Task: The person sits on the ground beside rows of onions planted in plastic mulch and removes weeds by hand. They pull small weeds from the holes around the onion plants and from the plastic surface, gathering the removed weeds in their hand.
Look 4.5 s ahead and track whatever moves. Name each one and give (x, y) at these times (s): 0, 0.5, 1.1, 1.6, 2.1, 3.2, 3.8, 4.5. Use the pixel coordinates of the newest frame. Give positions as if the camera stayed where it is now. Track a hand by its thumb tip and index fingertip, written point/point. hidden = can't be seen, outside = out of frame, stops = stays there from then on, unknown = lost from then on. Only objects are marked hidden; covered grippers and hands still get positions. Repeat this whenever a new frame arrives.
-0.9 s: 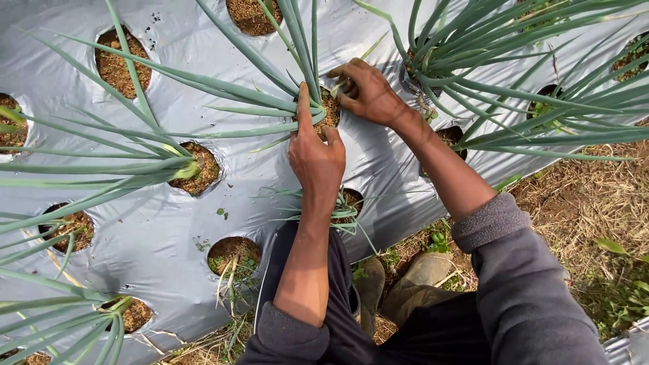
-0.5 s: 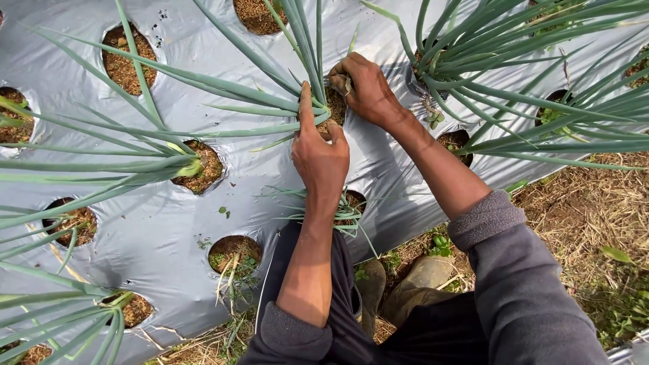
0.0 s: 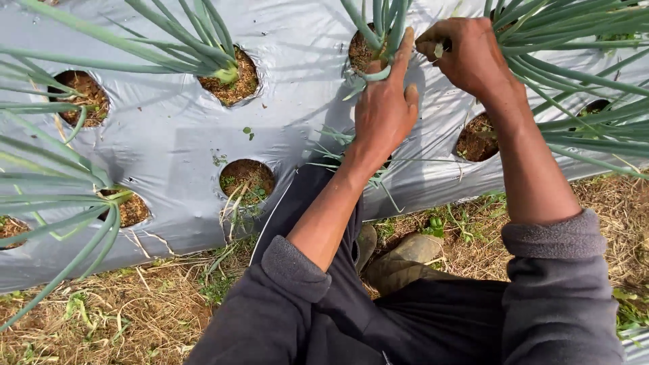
small bunch of weeds with a pale leaf: (436, 49) (486, 218) hidden hidden hidden hidden hidden hidden
small green weed with soil clump: (229, 184) (229, 184) (234, 178) (216, 182) (185, 185) hidden hidden hidden
feathery green weed sprig: (255, 196) (255, 196) (255, 196) (255, 196) (255, 196) (263, 208) (241, 190) hidden
left hand: (419, 88)/(409, 32) (280, 229)/(265, 244) (248, 197)/(257, 193) (215, 183)/(216, 181) (183, 193)/(185, 192) (215, 220)/(213, 206) (191, 221)/(190, 210) (170, 225)/(160, 222)
right hand: (437, 48)/(424, 42) (463, 235)/(466, 225) (444, 255)/(442, 228) (375, 250)/(381, 221) (253, 185)/(249, 179) (282, 188)/(277, 184) (264, 166)/(264, 167) (250, 212)/(255, 211)

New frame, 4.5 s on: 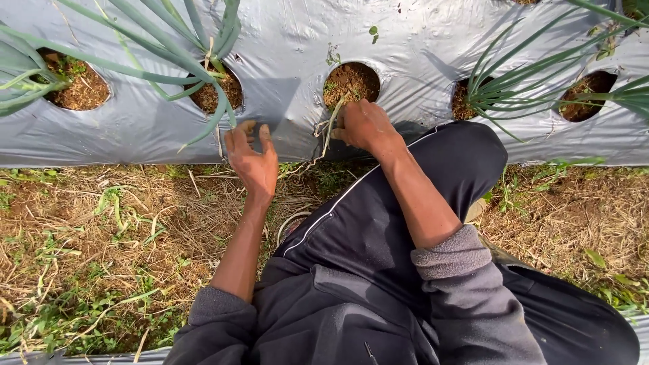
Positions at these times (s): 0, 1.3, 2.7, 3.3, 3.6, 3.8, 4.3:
long dry yellowish onion leaf: (209, 53) (209, 53) (186, 49) (271, 138) (339, 139) hidden hidden
left hand: (262, 130)/(252, 124) (171, 100)/(143, 98) (176, 98)/(141, 94) (169, 92)/(139, 95) (167, 116)/(157, 102) (313, 143)/(300, 134) (570, 225)/(570, 221)
right hand: (336, 135)/(340, 136) (213, 79)/(212, 80) (211, 59)/(229, 68) (310, 152)/(312, 152) (335, 160)/(340, 153) (440, 173)/(438, 158) outside

